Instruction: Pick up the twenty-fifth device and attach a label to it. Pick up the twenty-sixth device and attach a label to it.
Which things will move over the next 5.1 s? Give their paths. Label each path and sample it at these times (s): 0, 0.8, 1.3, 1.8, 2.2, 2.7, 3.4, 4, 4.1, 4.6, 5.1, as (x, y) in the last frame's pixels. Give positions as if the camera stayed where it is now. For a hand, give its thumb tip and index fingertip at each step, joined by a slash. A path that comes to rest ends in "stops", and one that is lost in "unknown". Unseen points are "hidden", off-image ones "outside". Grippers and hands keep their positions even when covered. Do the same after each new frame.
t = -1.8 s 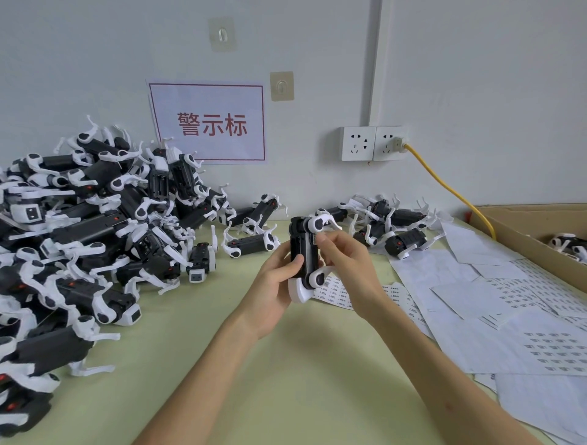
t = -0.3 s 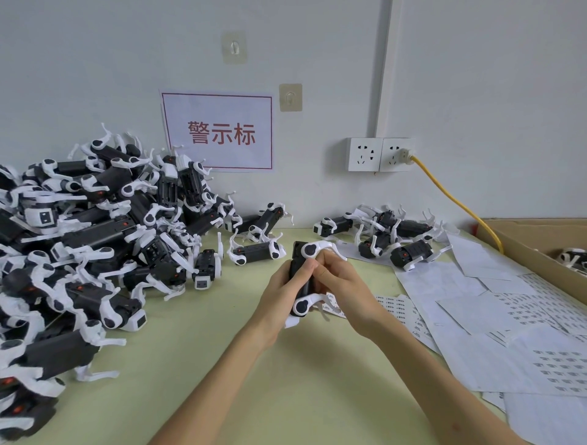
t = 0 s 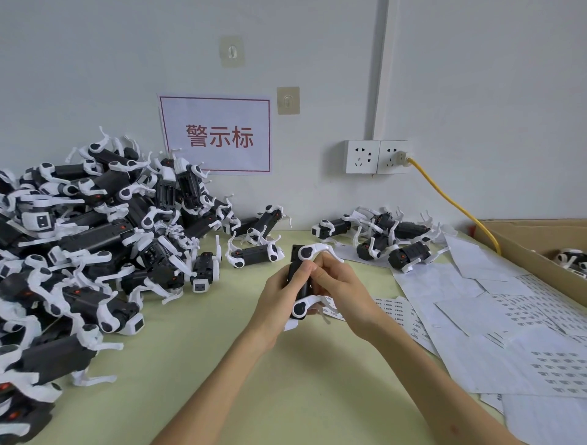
black and white robot dog toy: (302, 282) (299, 283) (313, 290) (319, 288) (511, 197) hidden hidden hidden hidden hidden hidden
black and white robot dog toy: (204, 269) (204, 269) (204, 269) (204, 269) (204, 269) (204, 269) (217, 265) (262, 277) (279, 275) (296, 274) (319, 254)
left hand: (312, 255)/(315, 276) (304, 266)/(317, 276) (329, 281)/(328, 291) (272, 258)/(294, 281) (238, 274)/(231, 271) (245, 277)/(248, 273) (236, 278)/(230, 260) (238, 248)/(250, 262) (241, 246)/(256, 257) (272, 272)/(280, 261) (298, 294)/(314, 280)
right hand: (306, 264)/(313, 280) (308, 268)/(314, 281) (328, 254)/(319, 240) (336, 271)/(324, 302) (483, 240)/(447, 229) (423, 247)/(410, 247) (406, 246)/(398, 249) (351, 269)/(346, 262) (333, 282)/(332, 254) (305, 291)/(310, 239) (319, 270)/(326, 247)

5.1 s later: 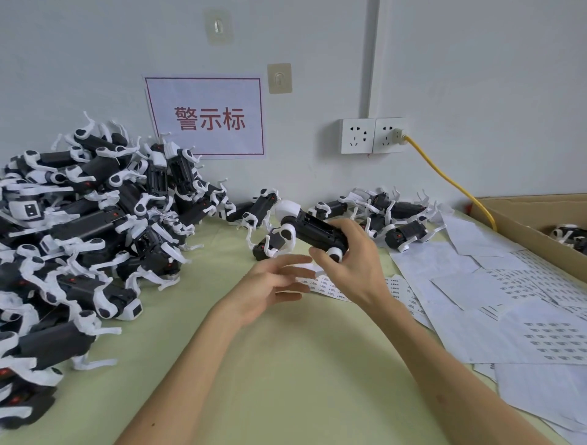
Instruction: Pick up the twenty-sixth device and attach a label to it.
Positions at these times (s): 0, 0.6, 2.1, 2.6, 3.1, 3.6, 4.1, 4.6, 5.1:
black and white robot dog toy: (312, 231) (281, 240) (264, 239) (259, 249) (262, 255) (269, 259) (268, 256) (274, 257) (273, 257)
white strip sheet of printed labels: (344, 286) (344, 286) (344, 286) (344, 285) (342, 288) (344, 290) (340, 283) (333, 272) (330, 272)
left hand: (294, 275)/(311, 261) (274, 230)/(302, 234) (263, 226)/(275, 232) (255, 229)/(264, 248) (262, 234)/(250, 274) (267, 234)/(264, 262) (266, 235)/(279, 248) (276, 237)/(290, 247) (274, 239)/(286, 247)
right hand: (315, 250)/(321, 227) (303, 246)/(290, 235) (304, 258)/(297, 244) (309, 290)/(316, 251) (304, 293)/(307, 260) (301, 281)/(301, 270) (305, 270)/(303, 266) (309, 263)/(304, 265) (305, 269)/(301, 265)

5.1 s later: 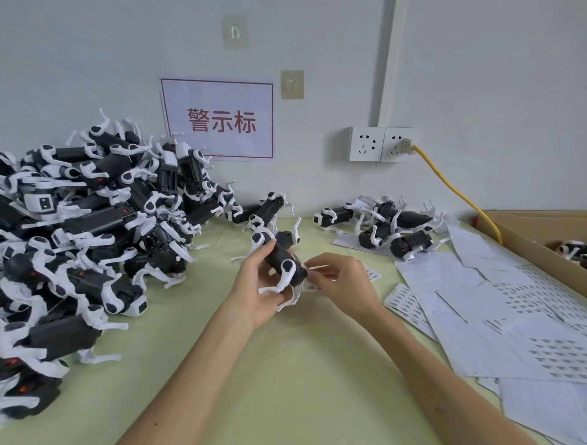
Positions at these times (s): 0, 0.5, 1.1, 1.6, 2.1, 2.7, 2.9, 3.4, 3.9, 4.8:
black and white robot dog toy: (282, 261) (289, 256) (280, 252) (280, 252) (275, 251) (280, 253) (282, 253) (285, 255) (286, 255) (260, 246)
white strip sheet of printed labels: (341, 278) (333, 288) (335, 284) (335, 284) (336, 283) (333, 290) (333, 292) (329, 296) (331, 294) (347, 281)
left hand: (282, 242)/(292, 251) (294, 246)/(304, 251) (281, 238)/(297, 246) (281, 239)/(293, 248) (272, 236)/(288, 244) (282, 239)/(296, 246) (285, 240)/(298, 246) (290, 244)/(298, 252) (292, 245)/(300, 253) (266, 228)/(275, 240)
right hand: (311, 274)/(307, 270) (309, 277)/(318, 279) (307, 269)/(315, 273) (307, 269)/(319, 275) (312, 266)/(309, 264) (310, 271)/(311, 271) (310, 271)/(312, 272) (311, 274)/(307, 276) (305, 272)/(306, 275) (321, 257)/(320, 261)

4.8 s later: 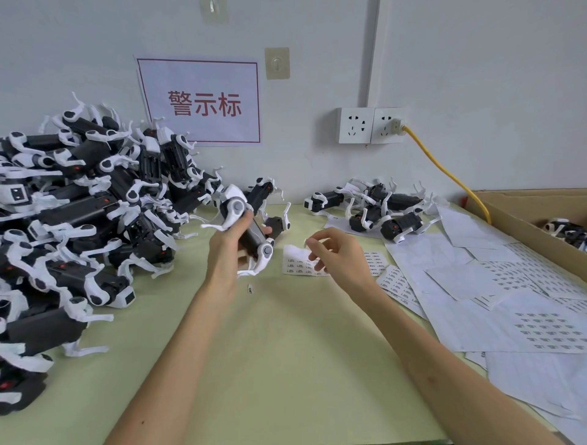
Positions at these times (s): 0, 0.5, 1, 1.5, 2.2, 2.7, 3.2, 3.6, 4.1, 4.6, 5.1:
black and white robot dog toy: (248, 231) (259, 237) (259, 234) (277, 240) (270, 230) (306, 211) (290, 236) (287, 236) (294, 241) stops
small white sticker label: hidden hidden (292, 235) (305, 233) hidden hidden hidden (307, 232) (310, 227) stops
left hand: (253, 213)/(263, 225) (256, 213)/(279, 238) (256, 211)/(276, 232) (282, 226)/(290, 231) (267, 215)/(287, 226) (277, 250)/(290, 251) (286, 225)/(307, 231) (284, 227)/(298, 236) (291, 234)/(297, 235) (295, 236)/(297, 233) (297, 238)/(297, 234)
right hand: (310, 241)/(309, 245) (300, 237)/(301, 244) (304, 244)/(300, 250) (307, 239)/(301, 241) (286, 247)/(293, 225) (337, 211)/(335, 209) (323, 217)/(326, 211) (313, 229)/(312, 233) (313, 226)/(313, 235) stops

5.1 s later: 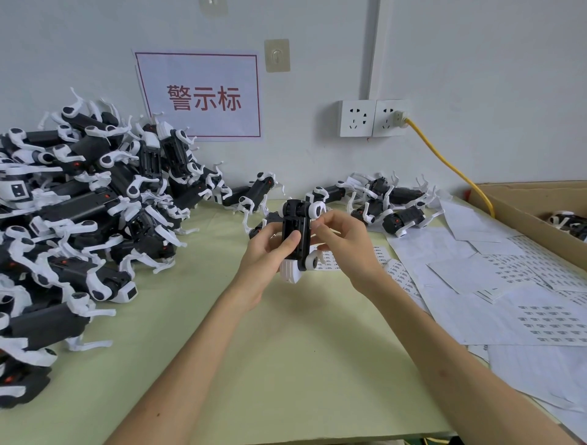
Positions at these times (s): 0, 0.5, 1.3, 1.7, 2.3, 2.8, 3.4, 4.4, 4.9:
black and white robot dog toy: (297, 237) (297, 237) (284, 247) (281, 251) (282, 251) (277, 253) stops
small white sticker label: (312, 221) (311, 222) hidden hidden (289, 234) (291, 236) (292, 237) (287, 238) (283, 238)
left hand: (297, 232)/(298, 228) (297, 232)/(298, 229) (293, 223)/(309, 239) (290, 234)/(302, 252) (291, 244)/(307, 251) (283, 235)/(297, 247) (287, 243)/(301, 256) (286, 238)/(300, 248) (284, 247)/(301, 255)
right hand: (313, 225)/(314, 232) (312, 225)/(315, 235) (295, 238)/(302, 254) (294, 244)/(299, 260) (294, 243)/(300, 258) (289, 246)/(298, 261) stops

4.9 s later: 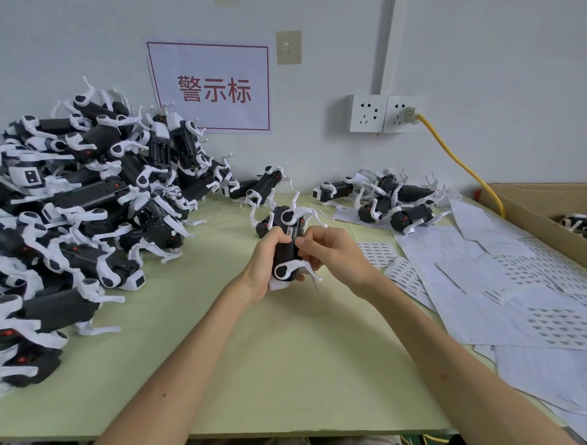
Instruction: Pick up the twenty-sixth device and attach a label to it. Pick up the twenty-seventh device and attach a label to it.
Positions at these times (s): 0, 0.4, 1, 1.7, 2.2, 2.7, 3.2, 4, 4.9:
black and white robot dog toy: (286, 248) (285, 246) (298, 248) (373, 207) (475, 219) (461, 221) (552, 140) hidden hidden
black and white robot dog toy: (266, 224) (266, 224) (266, 224) (266, 224) (297, 213) (300, 211) (312, 210) (318, 210) (305, 198)
left hand: (292, 241)/(308, 249) (292, 234)/(307, 247) (301, 244)/(317, 252) (270, 228)/(272, 229) (288, 257)/(284, 224) (293, 260)/(294, 224) (292, 261)/(288, 224) (298, 258)/(294, 221) (279, 236)/(286, 236)
right hand: (296, 240)/(306, 256) (295, 243)/(305, 257) (336, 215)/(333, 231) (394, 212)/(374, 213) (453, 217)/(436, 208) (449, 226)/(480, 198) outside/(566, 130) (504, 241)/(503, 231) (312, 206)/(308, 217)

